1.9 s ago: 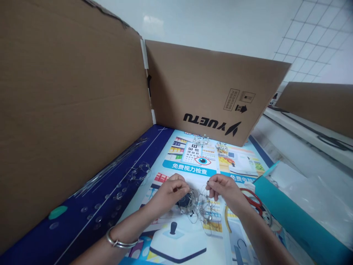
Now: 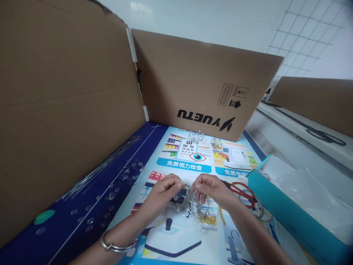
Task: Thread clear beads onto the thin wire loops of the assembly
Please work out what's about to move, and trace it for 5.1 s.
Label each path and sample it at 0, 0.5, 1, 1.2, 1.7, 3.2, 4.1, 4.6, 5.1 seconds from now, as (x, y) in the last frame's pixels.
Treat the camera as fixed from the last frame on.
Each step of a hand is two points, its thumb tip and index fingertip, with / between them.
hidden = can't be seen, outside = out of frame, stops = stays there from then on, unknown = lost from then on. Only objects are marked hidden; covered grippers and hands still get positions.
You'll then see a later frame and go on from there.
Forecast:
silver wire assembly with clear beads: (193, 204) (193, 198) (195, 198) (196, 199) (202, 202) (203, 203) (204, 204) stops
left hand: (182, 183)/(183, 190) (180, 185)/(182, 193) (182, 189)/(184, 195) (184, 193)/(187, 199) (188, 200)/(191, 206) (191, 204)/(194, 210) stops
right hand: (198, 185)/(195, 189) (208, 184)/(207, 189) (215, 189)/(216, 195) (216, 193)/(218, 198) (222, 197)/(223, 203) (225, 192)/(224, 198) stops

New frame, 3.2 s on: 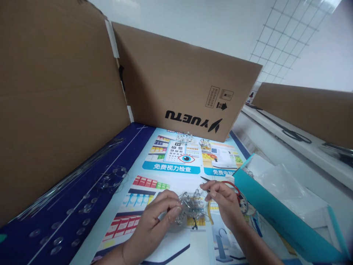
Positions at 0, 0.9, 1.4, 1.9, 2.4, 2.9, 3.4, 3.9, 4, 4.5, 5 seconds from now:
silver wire assembly with clear beads: (191, 205) (192, 205) (192, 206) (191, 208) (191, 210) (183, 208) (179, 205) (181, 199) (180, 198) (185, 198) (184, 192)
left hand: (179, 208)/(181, 213) (179, 208)/(181, 214) (179, 209)/(182, 214) (179, 209)/(183, 214) (181, 207)/(185, 212) (176, 196)/(179, 200) (173, 193)/(176, 196) (174, 196)/(177, 200) (174, 195)/(176, 202) (179, 199)/(180, 210) (181, 198)/(185, 200)
right hand: (212, 192)/(212, 198) (212, 192)/(212, 200) (212, 190)/(214, 197) (212, 193)/(212, 198) (207, 199)/(208, 204) (200, 196)/(198, 201) (195, 195)/(194, 201) (192, 195)/(188, 199) (195, 193)/(192, 199) (196, 191)/(194, 196) (193, 192)/(191, 198)

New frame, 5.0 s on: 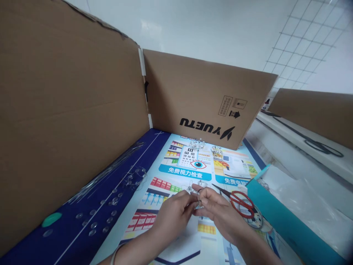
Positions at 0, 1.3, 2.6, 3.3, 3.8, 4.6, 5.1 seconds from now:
silver wire assembly with clear beads: (196, 197) (200, 193) stops
left hand: (193, 203)/(197, 206) (191, 196)/(195, 198) (190, 197)/(194, 202) (189, 196)/(192, 201) stops
right hand: (205, 198)/(203, 204) (206, 201)/(199, 198) (200, 204)/(196, 206) (203, 199)/(200, 200) (203, 199)/(200, 199) (202, 200)/(199, 201) (200, 202)/(198, 203)

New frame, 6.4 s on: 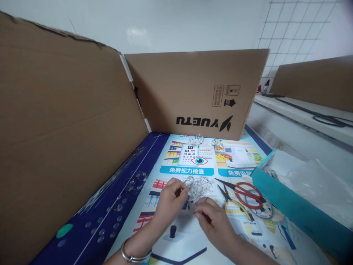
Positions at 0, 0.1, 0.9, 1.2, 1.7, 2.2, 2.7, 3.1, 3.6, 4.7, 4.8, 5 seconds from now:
right hand: (201, 214)/(196, 216) (200, 217)/(194, 219) (199, 219)/(194, 222) (199, 219)/(194, 223) (199, 219)/(194, 223) (200, 215)/(195, 220) (201, 212)/(197, 216) (203, 203)/(202, 206) (212, 191)/(211, 193) (201, 186)/(202, 190) (200, 188)/(201, 189) (195, 187)/(201, 192)

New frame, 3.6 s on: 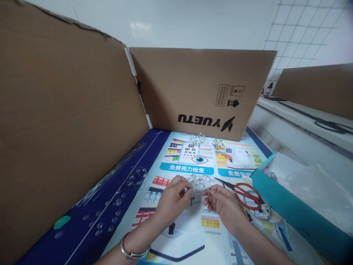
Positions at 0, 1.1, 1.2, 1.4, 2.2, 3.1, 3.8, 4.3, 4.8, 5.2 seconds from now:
left hand: (190, 189)/(193, 191) (190, 185)/(192, 192) (191, 186)/(192, 193) (190, 185)/(191, 193) (191, 187)/(188, 200) (193, 190)/(191, 203) (189, 186)/(191, 198) (189, 186)/(188, 201) stops
right hand: (212, 190)/(211, 192) (202, 185)/(202, 189) (200, 186)/(202, 188) (196, 186)/(201, 191) (207, 188)/(207, 192) (216, 191)/(212, 193) (215, 192)/(212, 190) (216, 194)/(213, 193) stops

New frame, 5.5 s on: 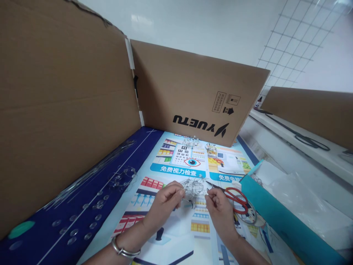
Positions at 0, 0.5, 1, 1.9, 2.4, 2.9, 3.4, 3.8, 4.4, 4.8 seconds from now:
left hand: (183, 189)/(180, 205) (183, 190)/(181, 205) (181, 188)/(181, 204) (179, 185)/(179, 198) (178, 185)/(179, 197) (177, 182)/(180, 195) (176, 181)/(178, 193) stops

